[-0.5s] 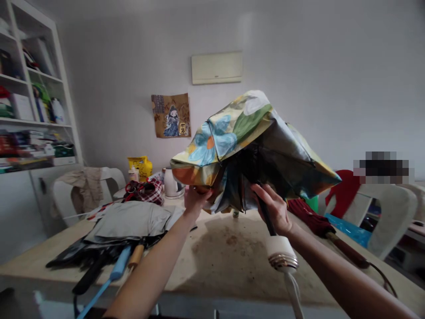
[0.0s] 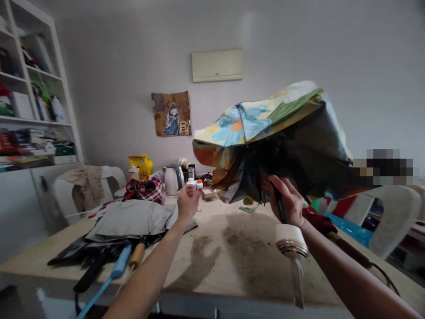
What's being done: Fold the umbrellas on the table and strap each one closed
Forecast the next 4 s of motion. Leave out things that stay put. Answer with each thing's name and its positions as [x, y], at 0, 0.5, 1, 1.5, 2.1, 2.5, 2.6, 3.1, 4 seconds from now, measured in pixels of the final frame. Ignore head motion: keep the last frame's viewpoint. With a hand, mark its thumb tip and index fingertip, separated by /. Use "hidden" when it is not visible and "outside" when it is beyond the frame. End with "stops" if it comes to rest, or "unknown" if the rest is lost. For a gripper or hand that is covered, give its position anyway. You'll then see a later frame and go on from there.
yellow and blue floral folding umbrella: [274, 152] [267, 158] [260, 161] [267, 166] [260, 166] [263, 166] [266, 165] [273, 169] [259, 171]
left hand: [201, 191]/[196, 189] [199, 187]/[200, 187] [232, 199]/[238, 200] [235, 198]/[232, 205] [217, 195]/[205, 195] unknown
right hand: [270, 187]/[265, 176] [267, 194]/[262, 183] [261, 201]/[250, 190] [264, 203]/[254, 193] [263, 201]/[259, 191] [269, 196]/[267, 186] [271, 194]/[271, 184] [284, 188]/[285, 179] [268, 203]/[266, 193]

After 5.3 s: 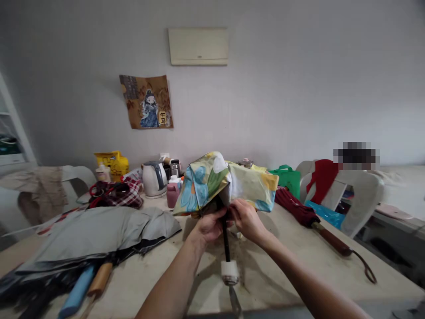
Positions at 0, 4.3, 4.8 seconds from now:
yellow and blue floral folding umbrella: [223, 188] [208, 201] [213, 200]
left hand: [229, 209]/[227, 209] [224, 215]/[219, 215] [237, 226]/[238, 215]
right hand: [231, 207]/[229, 213] [248, 207]/[249, 207] [220, 225]/[221, 216]

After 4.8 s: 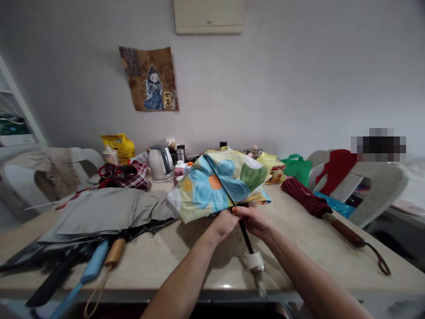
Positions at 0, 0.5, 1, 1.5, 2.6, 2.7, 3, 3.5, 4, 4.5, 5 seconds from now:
yellow and blue floral folding umbrella: [224, 186] [225, 180] [231, 180] [230, 180] [240, 179] [238, 178] [236, 178] [241, 176] [246, 174] stops
left hand: [250, 213]/[250, 201] [240, 218]/[236, 209] [226, 192]/[226, 194] [233, 201]/[239, 196] [227, 193]/[227, 190] [231, 196]/[233, 192] [232, 200]/[241, 197] [223, 191]/[212, 180] [224, 209]/[222, 198] [227, 218]/[224, 207] [206, 185]/[197, 176]
right hand: [233, 211]/[232, 202] [227, 200]/[232, 204] [235, 199]/[237, 200] [234, 198]/[236, 199] [241, 196]/[245, 198] [239, 196]/[243, 198] [238, 198]/[239, 199] [251, 195]/[256, 199] [260, 194]/[264, 196] [264, 194]/[269, 198] [263, 195]/[268, 199]

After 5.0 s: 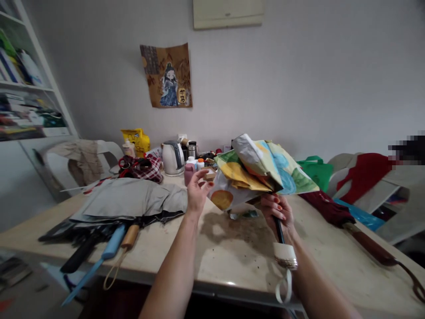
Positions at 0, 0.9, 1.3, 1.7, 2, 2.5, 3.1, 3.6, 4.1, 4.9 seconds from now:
yellow and blue floral folding umbrella: [260, 171] [257, 173] [253, 164] [255, 157] [254, 165] [258, 164] [258, 166] [256, 168] [257, 169] [260, 164]
left hand: [215, 181]/[207, 172] [227, 197]/[229, 189] [210, 190]/[214, 175] [188, 150]/[189, 149] [218, 182]/[219, 167] [224, 195]/[221, 185] [228, 195]/[226, 188] [226, 185]/[229, 187] [228, 182]/[229, 182] [210, 192]/[210, 191]
right hand: [275, 196]/[280, 201] [267, 197]/[272, 202] [264, 181]/[268, 184] [261, 174]/[265, 178] [258, 189]/[259, 195] [260, 190]/[260, 196] [258, 191]/[259, 197] stops

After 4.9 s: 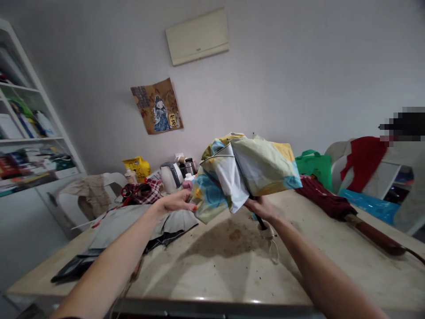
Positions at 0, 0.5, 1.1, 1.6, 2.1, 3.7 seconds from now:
yellow and blue floral folding umbrella: [240, 174] [242, 172] [252, 166] [262, 169] [243, 179] [229, 181]
left hand: [197, 209]/[199, 207] [188, 184]/[185, 185] [202, 191]/[201, 193] [202, 199]/[200, 198] [194, 198]/[196, 188] [239, 221]/[233, 215]
right hand: [242, 201]/[248, 205] [243, 198]/[253, 205] [255, 188]/[259, 191] [245, 187]/[249, 194] [252, 194]/[246, 190] [240, 202]/[235, 202]

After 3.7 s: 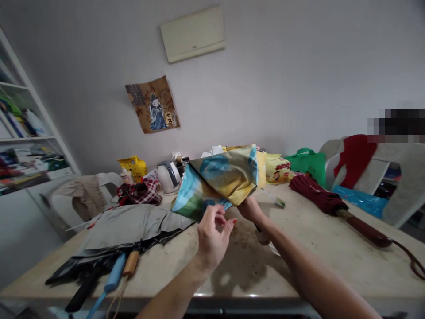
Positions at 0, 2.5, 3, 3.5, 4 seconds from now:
yellow and blue floral folding umbrella: [224, 179] [242, 184] [238, 188] [233, 192] [233, 186]
left hand: [234, 218]/[229, 212] [230, 261]/[226, 258] [202, 210]/[201, 205] [247, 239]/[245, 233] [205, 210]/[199, 196]

